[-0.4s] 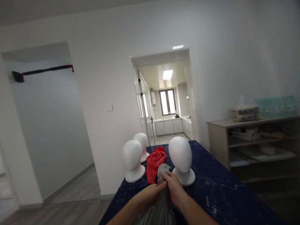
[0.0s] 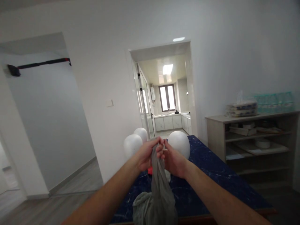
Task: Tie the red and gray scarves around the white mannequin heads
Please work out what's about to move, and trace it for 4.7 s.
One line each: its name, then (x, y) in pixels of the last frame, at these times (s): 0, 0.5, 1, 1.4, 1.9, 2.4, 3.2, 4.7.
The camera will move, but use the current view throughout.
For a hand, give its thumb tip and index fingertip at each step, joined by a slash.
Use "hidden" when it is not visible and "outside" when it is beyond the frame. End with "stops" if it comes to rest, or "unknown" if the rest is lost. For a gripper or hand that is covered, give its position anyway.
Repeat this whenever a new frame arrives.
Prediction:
gray scarf: (159, 191) (170, 184) (177, 106) (200, 81) (161, 147) (173, 166) (184, 135) (170, 163)
left hand: (162, 138)/(164, 144) (159, 103)/(162, 104) unknown
right hand: (164, 142)/(157, 156) (170, 167)/(168, 164) (220, 90)/(217, 96) (202, 78)/(196, 82) (192, 144)/(187, 142) (163, 144)/(158, 138) (217, 146)/(219, 149) (187, 157)/(190, 164)

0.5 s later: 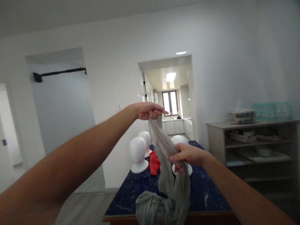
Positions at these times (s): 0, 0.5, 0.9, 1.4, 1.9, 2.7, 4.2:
gray scarf: (171, 175) (178, 114) (195, 97) (165, 146) (174, 161) (184, 138) (172, 165)
right hand: (172, 162)/(170, 160) (209, 104)/(208, 108) (196, 95)/(192, 97) (189, 144)/(186, 143) (167, 143)/(162, 139) (212, 148)/(214, 151) (187, 161)/(191, 167)

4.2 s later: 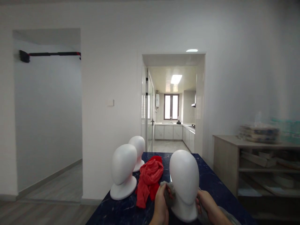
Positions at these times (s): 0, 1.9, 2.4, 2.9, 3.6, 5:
gray scarf: (170, 193) (183, 203) (186, 204) outside outside (190, 224)
left hand: (165, 179)/(168, 188) (191, 217)/(191, 215) unknown
right hand: (192, 188)/(197, 199) (193, 189)/(189, 193) (192, 190)/(189, 196) unknown

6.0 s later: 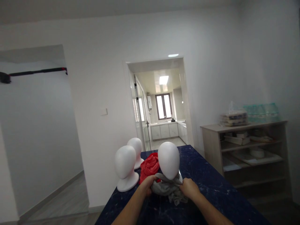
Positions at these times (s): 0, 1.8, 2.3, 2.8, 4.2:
gray scarf: (169, 189) (184, 189) (193, 181) (205, 183) (205, 182)
right hand: (181, 186)/(183, 186) (192, 202)/(184, 193) (209, 185)/(205, 173) (172, 185)/(175, 169) (172, 182)/(179, 169)

